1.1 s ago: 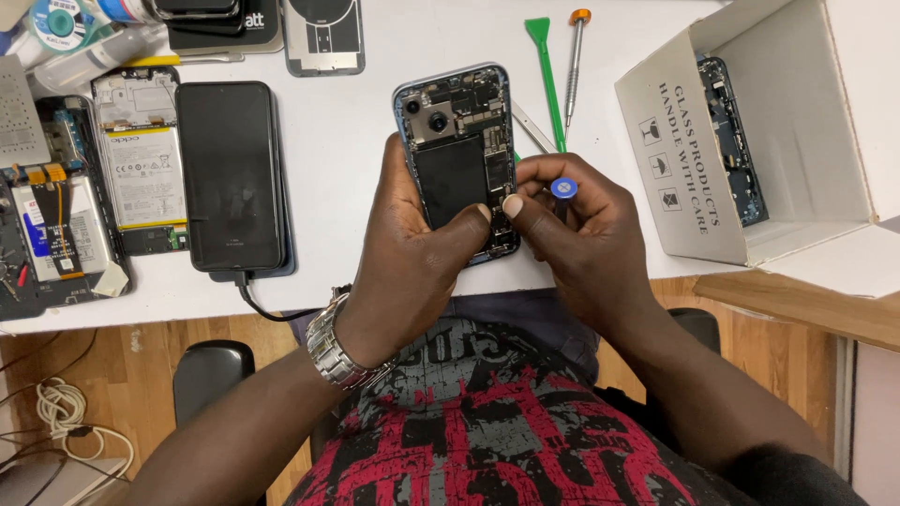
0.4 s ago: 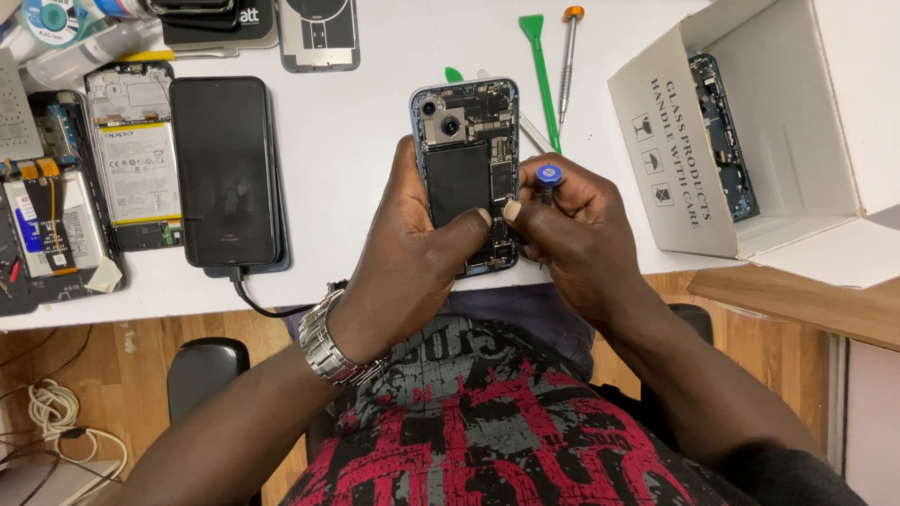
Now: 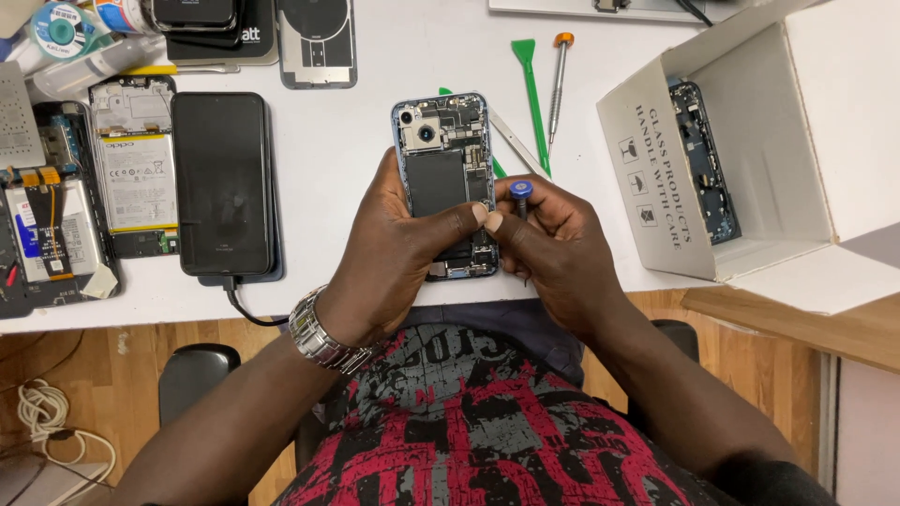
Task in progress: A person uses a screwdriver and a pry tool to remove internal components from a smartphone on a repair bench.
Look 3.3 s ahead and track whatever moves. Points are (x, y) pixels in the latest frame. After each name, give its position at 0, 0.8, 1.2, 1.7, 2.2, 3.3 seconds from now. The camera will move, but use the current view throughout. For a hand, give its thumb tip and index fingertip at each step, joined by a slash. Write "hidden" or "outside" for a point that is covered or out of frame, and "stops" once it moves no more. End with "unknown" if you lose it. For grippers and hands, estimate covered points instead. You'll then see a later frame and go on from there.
opened blue smartphone with exposed internals: (446, 184) (422, 195) (396, 204) (413, 206) (417, 205) (407, 186)
blue-capped precision screwdriver: (522, 207) (485, 222) (519, 181) (558, 136) (560, 165) (560, 165)
left hand: (482, 210)/(455, 149) (459, 220)/(432, 153) (436, 220)/(400, 169) (439, 218)/(421, 165) (373, 181)/(423, 173) (373, 181)/(407, 114)
right hand: (489, 216)/(487, 199) (483, 238)/(473, 190) (566, 192)/(537, 145) (591, 192)/(547, 140) (461, 245)/(469, 202) (441, 300)/(449, 212)

